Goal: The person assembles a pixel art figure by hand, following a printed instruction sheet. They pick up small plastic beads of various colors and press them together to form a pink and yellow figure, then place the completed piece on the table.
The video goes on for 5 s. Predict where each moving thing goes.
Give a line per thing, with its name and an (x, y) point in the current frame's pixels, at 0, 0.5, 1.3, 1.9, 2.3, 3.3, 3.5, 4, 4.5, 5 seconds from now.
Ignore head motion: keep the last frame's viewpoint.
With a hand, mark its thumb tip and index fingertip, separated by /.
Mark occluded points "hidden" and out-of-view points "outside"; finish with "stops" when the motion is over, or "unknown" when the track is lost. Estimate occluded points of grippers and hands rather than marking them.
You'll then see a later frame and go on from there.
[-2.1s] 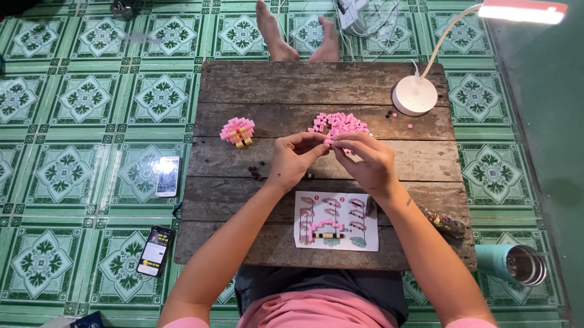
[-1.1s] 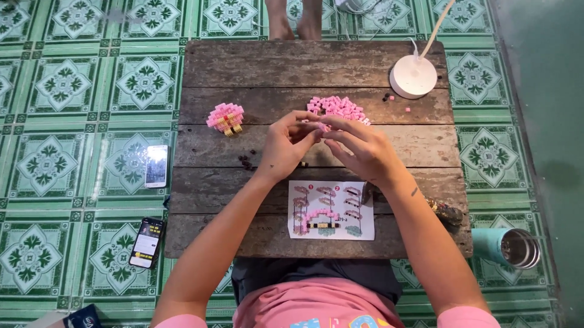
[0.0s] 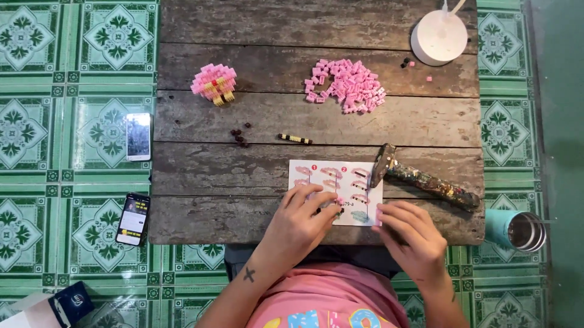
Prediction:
small pink bead piece: (378, 221) (364, 216) (349, 206) stops
right hand: (375, 224)/(379, 217) (366, 224)/(367, 214) (354, 212)/(350, 203) (353, 211)/(350, 203) (354, 212)/(351, 204) (353, 219)/(350, 208) (353, 219)/(350, 207) (351, 220)/(347, 208) (350, 220)/(347, 207) (351, 230)/(347, 212)

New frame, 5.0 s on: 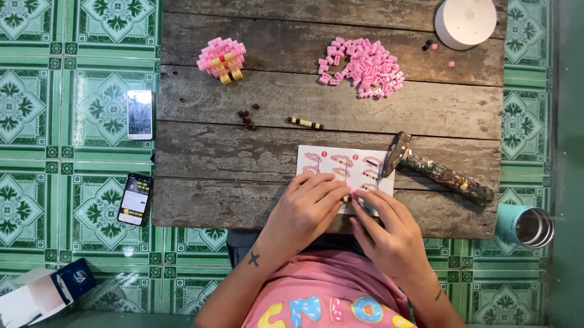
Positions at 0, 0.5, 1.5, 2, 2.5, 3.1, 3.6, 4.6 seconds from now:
pink and yellow bead figure: (222, 59) (222, 59) (273, 121) (328, 182) (332, 190) (330, 185) stops
pink bead arch with yellow and black strip: (347, 197) (333, 196) (383, 173) (384, 177) (334, 183) (331, 182) (331, 182) (330, 193)
left hand: (339, 206)/(347, 188) (314, 197)/(324, 181) (280, 137)/(271, 110) (329, 196)/(336, 166) (302, 179)/(307, 162) (314, 182)/(316, 169) (313, 183)/(316, 173) (327, 199)/(332, 177)
right hand: (356, 220)/(352, 202) (354, 213)/(354, 205) (398, 198)/(408, 188) (403, 193)/(407, 189) (360, 196)/(360, 194) (355, 191)/(352, 188) (355, 188)/(353, 183) (348, 194)/(347, 183)

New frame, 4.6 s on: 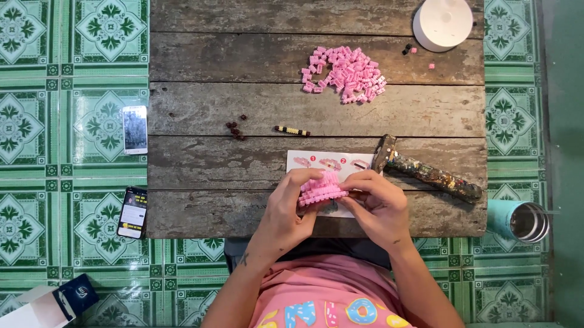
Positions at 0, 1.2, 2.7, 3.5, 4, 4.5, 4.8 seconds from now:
pink and yellow bead figure: (322, 188) (324, 191) (316, 192) (314, 190) (312, 193) (311, 194) (321, 183)
pink bead arch with yellow and black strip: (323, 195) (326, 201) (317, 201) (315, 198) (313, 201) (312, 201) (323, 190)
left hand: (321, 201)/(323, 179) (333, 208)/(318, 206) (331, 203)/(329, 174) (331, 204)/(326, 172) (324, 203)/(322, 180) (327, 205)/(325, 173) (327, 207)/(319, 166)
right hand: (342, 195)/(339, 185) (339, 197)/(340, 193) (337, 200)/(337, 196) (338, 196)/(334, 193) (333, 197)/(331, 198) (330, 198)/(327, 196) (348, 189)/(343, 184)

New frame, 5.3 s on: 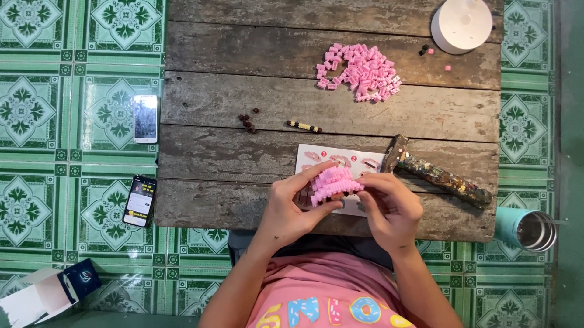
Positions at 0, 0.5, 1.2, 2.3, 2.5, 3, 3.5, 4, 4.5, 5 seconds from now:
pink and yellow bead figure: (334, 183) (338, 183) (338, 190) (338, 190) (340, 192) (340, 195) (338, 197) (344, 196) (345, 197) (338, 192)
pink bead arch with yellow and black strip: (337, 190) (340, 189) (338, 182) (344, 184) (345, 190) (342, 194) (340, 194) (350, 190) (347, 186) (341, 183)
left hand: (341, 208)/(335, 163) (337, 205)/(334, 163) (326, 199)/(324, 171) (341, 208)/(341, 167) (350, 214)/(350, 179) (343, 200)/(346, 188) (343, 205)/(340, 179) (351, 217)/(345, 177) (341, 211)/(337, 181) (342, 216)/(333, 180)
right hand: (363, 189)/(360, 182) (365, 186)/(361, 177) (342, 216)/(365, 176) (342, 202)/(361, 184) (339, 202)/(356, 186) (333, 204)/(345, 190) (336, 199)/(345, 184) (345, 204)/(360, 184) (348, 209)/(363, 180) (345, 203)/(356, 181)

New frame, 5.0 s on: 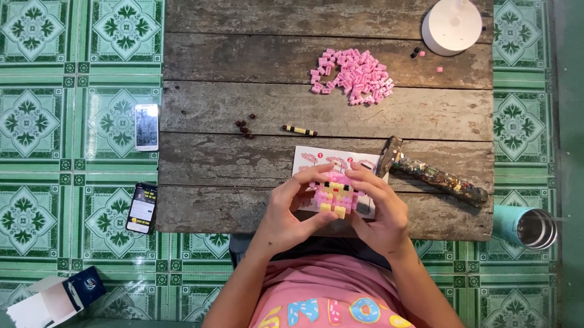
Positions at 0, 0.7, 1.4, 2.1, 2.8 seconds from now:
pink and yellow bead figure: (334, 193) (334, 201) (224, 67) (228, 72) (228, 72)
pink bead arch with yellow and black strip: (336, 184) (335, 191) (221, 62) (227, 68) (227, 68)
left hand: (338, 217)/(329, 181) (346, 227)/(331, 188) (241, 89)/(213, 64) (314, 105)/(324, 90) (321, 152)/(325, 138)
right hand: (342, 204)/(352, 182) (332, 207)/(342, 188) (399, 187)/(407, 159) (358, 113)/(360, 99) (350, 118)/(347, 106)

